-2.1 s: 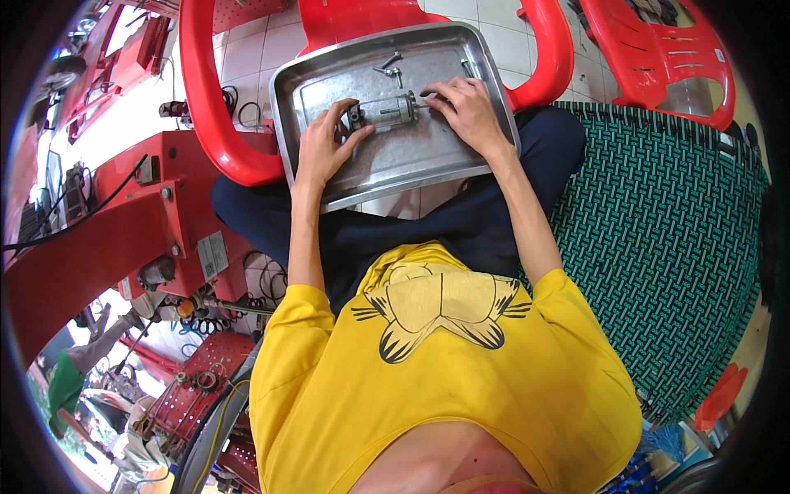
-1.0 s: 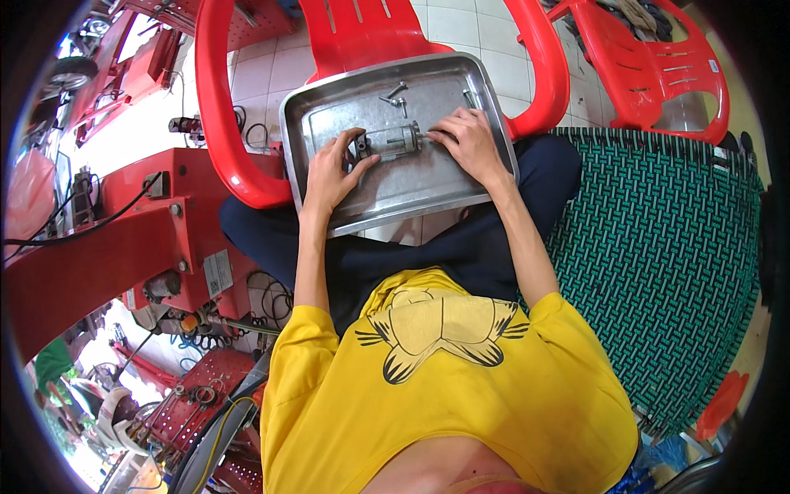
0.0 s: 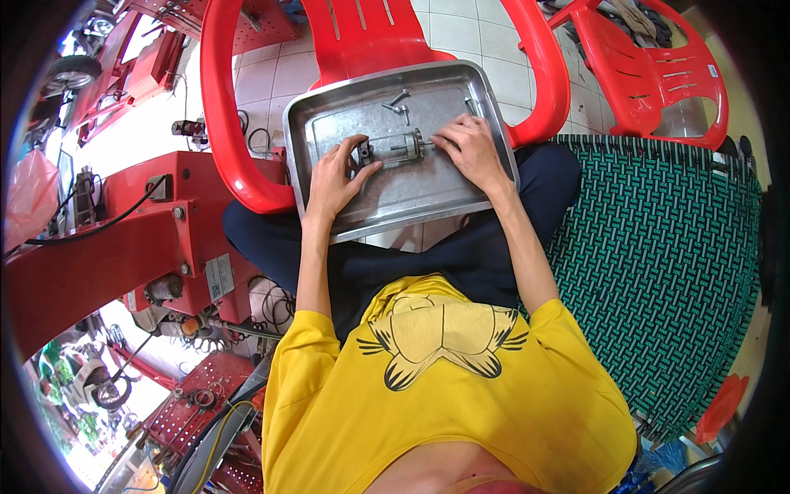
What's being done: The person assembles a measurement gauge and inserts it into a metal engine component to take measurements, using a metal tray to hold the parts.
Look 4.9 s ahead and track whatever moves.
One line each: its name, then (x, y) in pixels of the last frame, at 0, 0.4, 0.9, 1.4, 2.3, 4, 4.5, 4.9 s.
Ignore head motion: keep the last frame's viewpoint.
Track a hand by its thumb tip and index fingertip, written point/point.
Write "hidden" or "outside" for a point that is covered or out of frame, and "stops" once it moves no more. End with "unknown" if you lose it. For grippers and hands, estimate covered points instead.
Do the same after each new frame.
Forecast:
left hand: (379, 166)/(363, 140) (380, 164)/(364, 137) (380, 163)/(362, 136) (379, 164)/(362, 134) (379, 164)/(363, 136) (362, 154)/(355, 138) stops

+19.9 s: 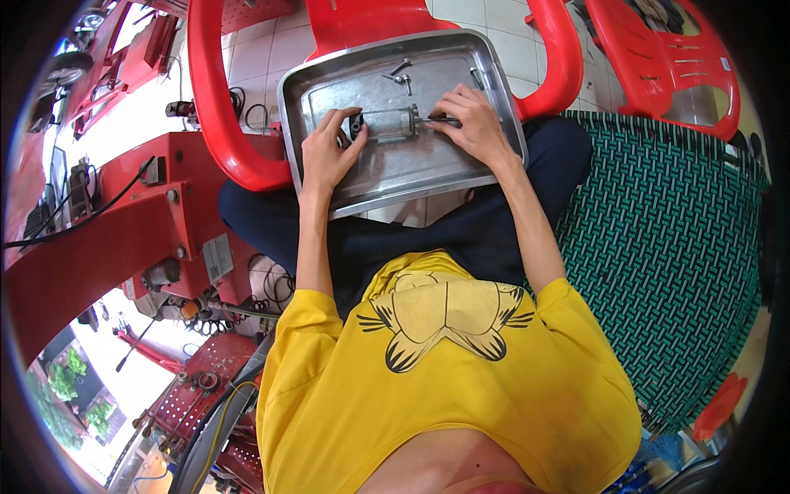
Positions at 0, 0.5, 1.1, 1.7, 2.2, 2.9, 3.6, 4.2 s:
cylindrical metal motor component: (384, 123) (385, 125) (385, 124) (386, 126) (386, 128) (379, 139) stops
left hand: (365, 128)/(358, 112) (366, 129)/(359, 112) (367, 128)/(360, 111) (368, 130)/(358, 117) (368, 135)/(357, 120) (359, 142)/(348, 132) stops
right hand: (430, 127)/(436, 114) (432, 122)/(437, 114) (432, 124)/(436, 111) (431, 123)/(436, 113) (433, 118)/(437, 112) (426, 133)/(426, 126) (429, 141)/(427, 126) (427, 142)/(431, 130)

